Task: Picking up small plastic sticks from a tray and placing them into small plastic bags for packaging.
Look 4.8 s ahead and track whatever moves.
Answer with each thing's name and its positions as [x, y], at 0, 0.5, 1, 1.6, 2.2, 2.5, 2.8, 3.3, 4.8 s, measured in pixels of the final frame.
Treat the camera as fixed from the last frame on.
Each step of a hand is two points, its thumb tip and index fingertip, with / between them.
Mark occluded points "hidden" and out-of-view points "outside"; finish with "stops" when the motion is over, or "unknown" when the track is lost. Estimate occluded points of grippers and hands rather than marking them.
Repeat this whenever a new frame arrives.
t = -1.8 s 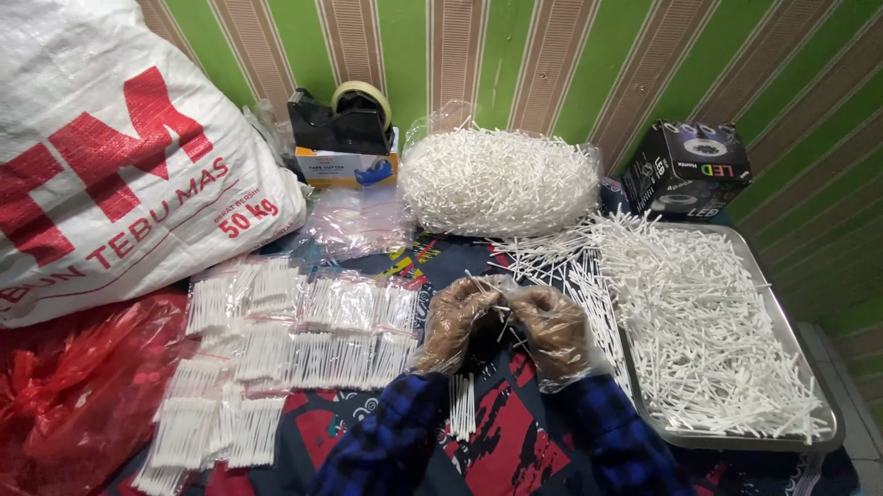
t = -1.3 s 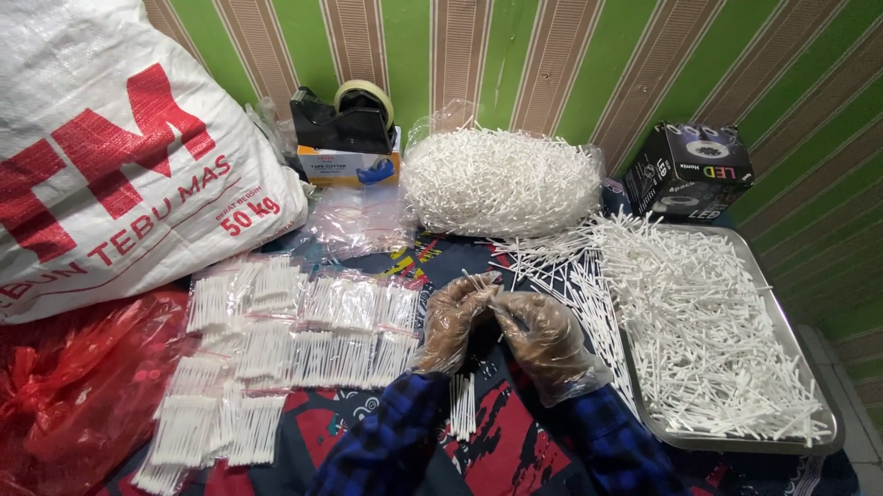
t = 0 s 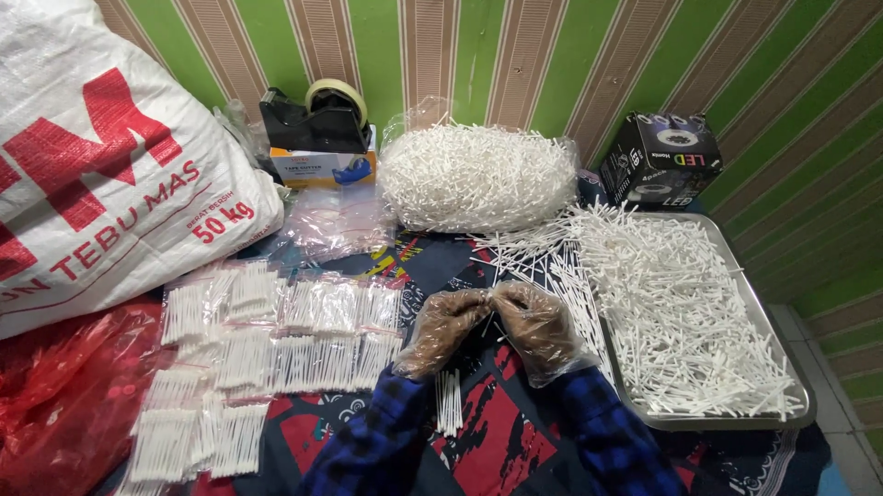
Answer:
small bunch of white sticks: [486, 300] [486, 301] [482, 295] [472, 333] hidden hidden hidden hidden hidden
left hand: [490, 311]/[496, 303] [490, 310]/[496, 305] [484, 316]/[494, 302] [459, 286]/[468, 263] [430, 421]/[432, 393] [424, 444]/[430, 412] [425, 446]/[432, 425] [425, 446]/[432, 422] [433, 453]/[436, 439]
right hand: [497, 303]/[495, 296] [500, 298]/[484, 284] [490, 309]/[484, 294] [478, 340]/[482, 330] [462, 438]/[454, 423] [474, 432]/[462, 419] [469, 427]/[456, 418] [470, 425]/[464, 414] [466, 445]/[462, 439]

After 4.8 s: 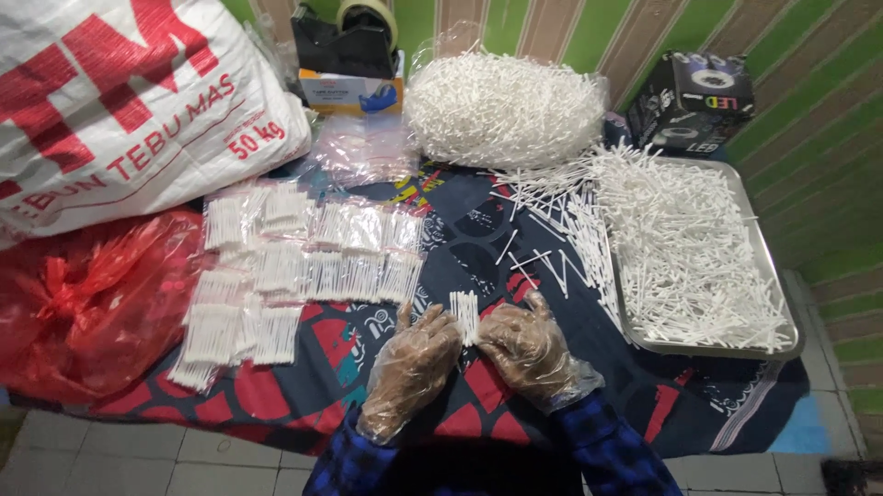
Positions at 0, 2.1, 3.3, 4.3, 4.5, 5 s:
left hand: [453, 348]/[457, 337] [510, 237]/[515, 227] [496, 219]/[495, 220] [477, 204]/[476, 207] [480, 208]/[480, 210] [489, 212]/[489, 215]
right hand: [483, 344]/[481, 337] [585, 229]/[564, 201] [513, 240]/[505, 214] [499, 268]/[502, 269] [515, 250]/[514, 246] [513, 236]/[516, 229]

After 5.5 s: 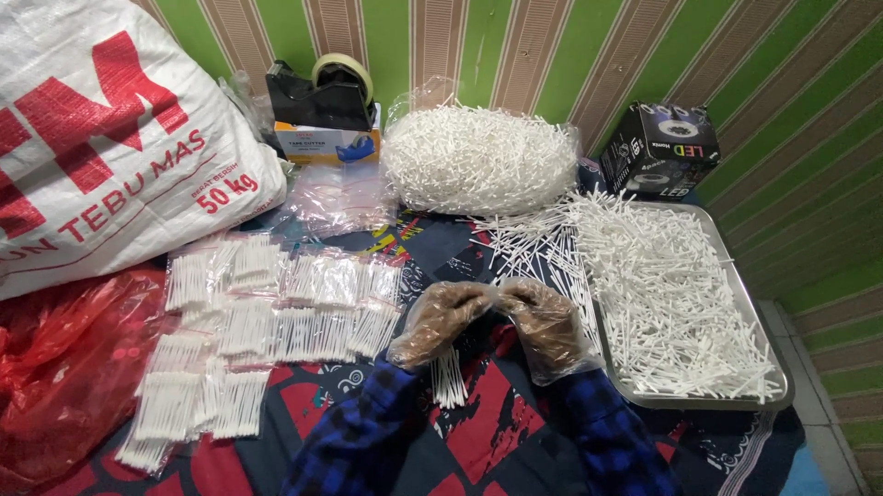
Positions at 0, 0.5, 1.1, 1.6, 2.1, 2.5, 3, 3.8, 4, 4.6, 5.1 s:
small bunch of white sticks: [493, 291] [492, 295] [462, 283] [477, 290] [480, 291] [469, 287] [462, 288] [486, 297] [490, 292] [454, 279] [453, 277]
left hand: [486, 303]/[494, 296] [492, 307]/[495, 295] [463, 281]/[467, 271] [479, 294]/[484, 285] [478, 301]/[486, 289] [470, 290]/[476, 282] [468, 287]/[468, 281] [483, 296]/[486, 288] [487, 304]/[494, 296] [452, 272]/[452, 266] [452, 273]/[453, 268]
right hand: [494, 300]/[496, 292] [521, 299]/[515, 282] [496, 313]/[508, 304] [511, 318]/[517, 321] [527, 315]/[514, 299] [498, 326]/[504, 333] [495, 332]/[521, 335] [487, 309]/[483, 297] [505, 297]/[496, 285] [489, 293]/[485, 290] [503, 307]/[505, 309]

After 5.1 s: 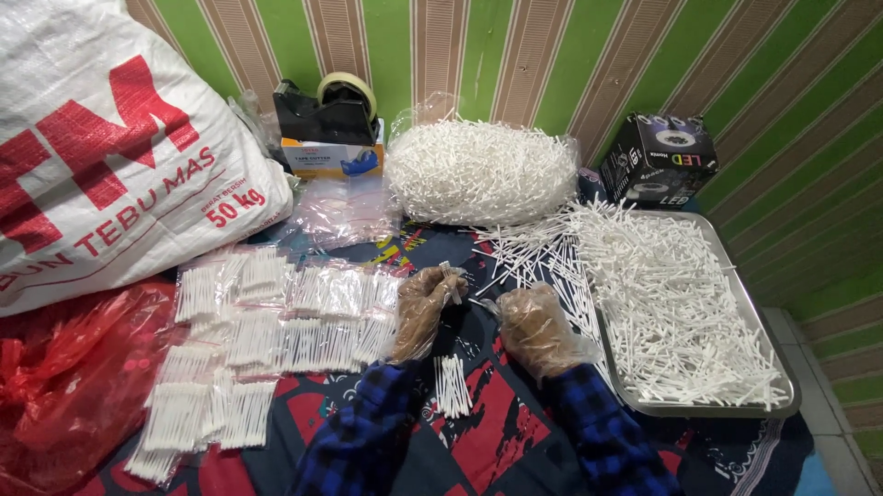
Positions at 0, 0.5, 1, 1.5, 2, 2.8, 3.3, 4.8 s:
small bunch of white sticks: [454, 284] [460, 286] [480, 305] [479, 300] [483, 307] [448, 369] hidden hidden
left hand: [454, 279]/[454, 275] [461, 282]/[461, 277] [483, 304]/[485, 294] [480, 312]/[485, 304] [492, 321]/[491, 312] [428, 370]/[434, 358] [429, 411]/[437, 382] [319, 232]/[329, 217]
right hand: [504, 312]/[505, 315] [503, 296]/[510, 310] [480, 308]/[486, 311] [488, 311]/[478, 301] [476, 316]/[484, 301] [464, 357]/[465, 358] [460, 372]/[455, 356] [369, 206]/[382, 191]

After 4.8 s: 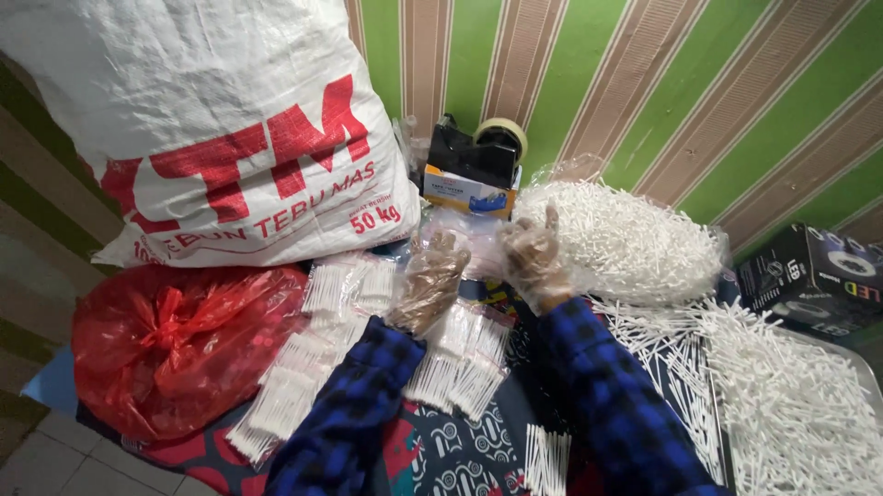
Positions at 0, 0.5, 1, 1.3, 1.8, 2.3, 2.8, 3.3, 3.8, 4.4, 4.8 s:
small clear plastic bag: hidden [473, 236] [498, 241] [558, 306] [591, 367] [598, 373] [600, 376] [598, 378] [608, 378] [576, 364] [564, 349]
left hand: [448, 261]/[460, 249] [463, 259]/[466, 236] [494, 260]/[501, 247] [572, 318]/[571, 305] [595, 382]/[591, 367] [595, 382]/[602, 370] [592, 382]/[596, 379] [583, 374]/[583, 371] [587, 395]/[594, 389] [593, 366]/[577, 362] [571, 353]/[570, 354]
right hand: [500, 248]/[515, 236] [491, 228]/[490, 226] [521, 242]/[520, 245] [559, 307]/[558, 305] [599, 385]/[591, 366] [585, 368]/[591, 373] [593, 368]/[596, 373] [611, 376]/[607, 381] [616, 388]/[621, 366] [637, 373]/[640, 363] [648, 376]/[647, 362]

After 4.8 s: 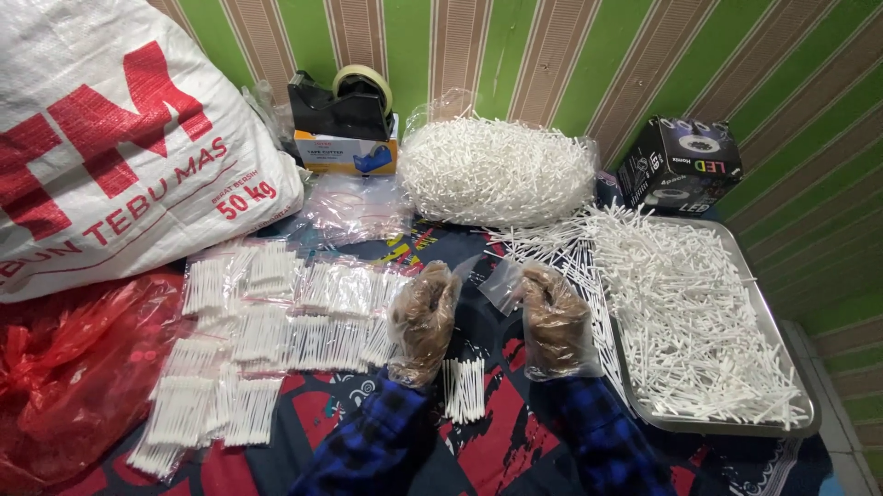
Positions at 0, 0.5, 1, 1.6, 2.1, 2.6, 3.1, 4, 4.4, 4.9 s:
small clear plastic bag: [447, 280] [461, 288] [502, 297] [499, 303] [484, 327] [451, 320] [455, 322] [455, 327] [474, 333] [481, 331]
small clear plastic bag: [502, 287] [490, 274] [470, 274] stops
few white plastic sticks: hidden hidden hidden hidden hidden hidden [479, 374] [505, 341] [536, 323] [510, 319]
left hand: [455, 282]/[453, 282] [468, 297]/[471, 272] [514, 311]/[514, 276] [484, 317]/[500, 307] [448, 335]/[468, 333] [429, 329]/[438, 329] [435, 329]/[433, 329] [435, 327]/[431, 330] [467, 338]/[453, 343] [459, 340]/[460, 334]
right hand: [521, 283]/[518, 270] [518, 285]/[519, 274] [516, 292]/[515, 285] [516, 307]/[513, 302] [499, 324]/[501, 327] [479, 362]/[502, 366] [474, 361]/[487, 361] [502, 351]/[500, 351] [535, 333]/[544, 312] [499, 327]/[506, 312]

